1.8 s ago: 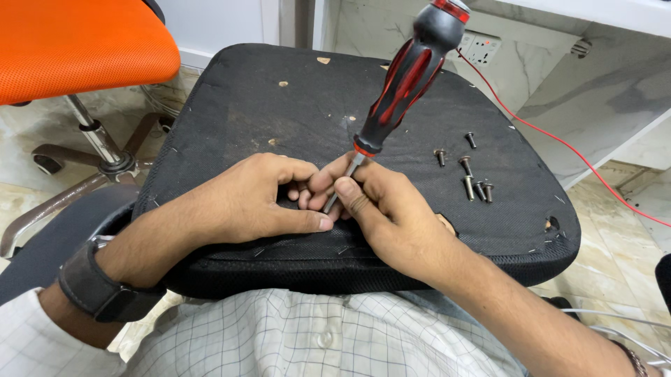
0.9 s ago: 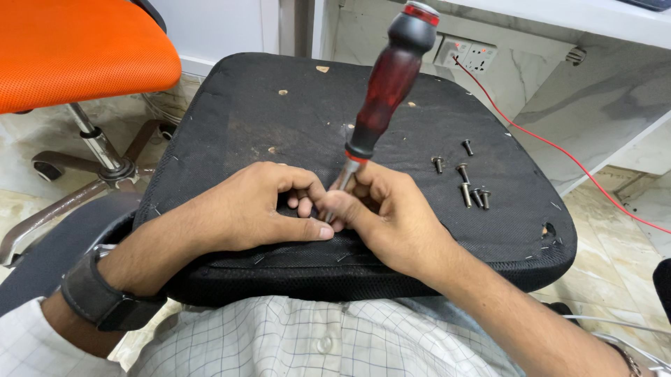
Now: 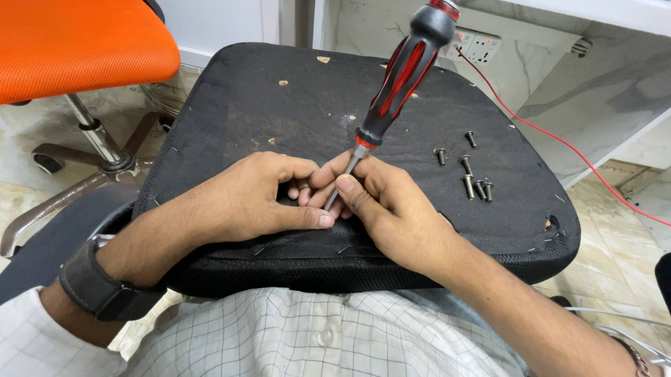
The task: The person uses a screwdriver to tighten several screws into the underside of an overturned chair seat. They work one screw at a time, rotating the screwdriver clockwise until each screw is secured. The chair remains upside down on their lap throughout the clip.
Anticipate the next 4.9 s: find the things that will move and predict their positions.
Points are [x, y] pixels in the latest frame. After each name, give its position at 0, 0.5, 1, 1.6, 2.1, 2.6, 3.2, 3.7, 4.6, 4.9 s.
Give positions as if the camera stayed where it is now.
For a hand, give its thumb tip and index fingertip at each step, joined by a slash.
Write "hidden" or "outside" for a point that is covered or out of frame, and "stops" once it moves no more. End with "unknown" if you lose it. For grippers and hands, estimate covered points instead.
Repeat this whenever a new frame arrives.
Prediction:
red and black screwdriver: [385, 109] [382, 110] [384, 108] [383, 116] [385, 112] [374, 111] [364, 107] [392, 125] [504, 129] [486, 158]
left hand: [328, 224]/[315, 214] [330, 224]/[317, 213] [331, 225]/[325, 214] [330, 226]/[315, 214] [329, 224]/[310, 213] [325, 224]/[317, 213] [328, 225]/[318, 215] [329, 225]/[317, 215] [392, 269]/[404, 207] [420, 299]/[444, 210]
right hand: [340, 178]/[318, 183] [341, 177]/[319, 184] [341, 178]/[318, 182] [326, 194]/[328, 204] [337, 177]/[319, 196] [332, 186]/[322, 196] [329, 187]/[330, 205] [334, 185]/[332, 195] [488, 151]/[508, 160] [476, 180]/[502, 189]

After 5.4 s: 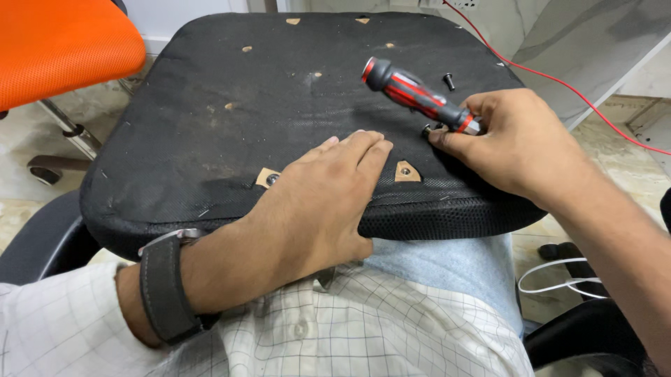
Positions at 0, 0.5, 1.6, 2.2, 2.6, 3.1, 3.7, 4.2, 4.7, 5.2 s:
red and black screwdriver: [440, 111] [475, 89] [479, 92] [408, 151] [409, 159] [413, 158] [413, 159] [425, 140] [486, 74] [510, 64]
left hand: [363, 246]/[378, 143] [356, 254]/[366, 142] [404, 234]/[392, 127] [416, 234]/[412, 142] [411, 242]/[408, 157] [413, 239]/[394, 177] [405, 232]/[391, 165] [414, 192]/[414, 161] [415, 186]/[411, 173] [396, 144]/[399, 133]
right hand: [437, 139]/[463, 146] [462, 117]/[484, 109] [464, 129]/[473, 124] [421, 165]/[415, 141] [427, 170]/[416, 150] [425, 170]/[417, 155] [426, 179]/[435, 169] [409, 166]/[417, 169] [467, 102]/[482, 125] [487, 81]/[495, 127]

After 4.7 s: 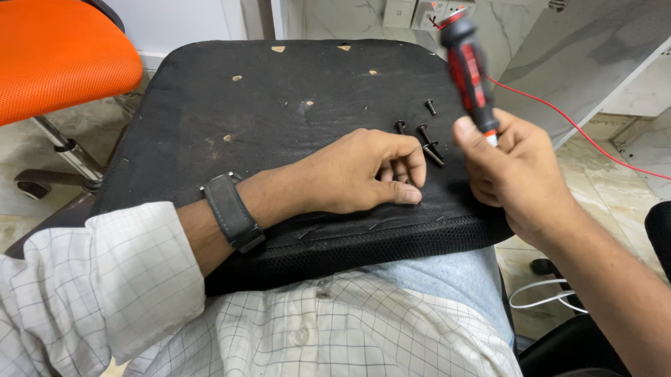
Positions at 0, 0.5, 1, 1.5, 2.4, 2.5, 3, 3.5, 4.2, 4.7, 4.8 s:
red and black screwdriver: [479, 103] [500, 94] [492, 101] [484, 92] [508, 85] [512, 86] [489, 79] [461, 72] [460, 71] [475, 73] [470, 70]
dark metal screw: hidden hidden [406, 177] [410, 185] [419, 183] [412, 178] [409, 177] stops
left hand: [416, 201]/[412, 189] [398, 163]/[400, 152] [409, 189]/[414, 177] [413, 202]/[412, 188] [417, 197]/[414, 193] [417, 196]/[406, 195] [412, 196]/[393, 192] [412, 200]/[388, 191] stops
right hand: [463, 126]/[476, 147] [480, 108]/[487, 149] [477, 107]/[472, 142] [493, 78]/[455, 121] [471, 97]/[471, 102] [471, 97]/[470, 103] [449, 111]/[441, 98] [421, 136]/[424, 145] [424, 137]/[420, 148] [425, 139]/[420, 132] [433, 134]/[416, 133]

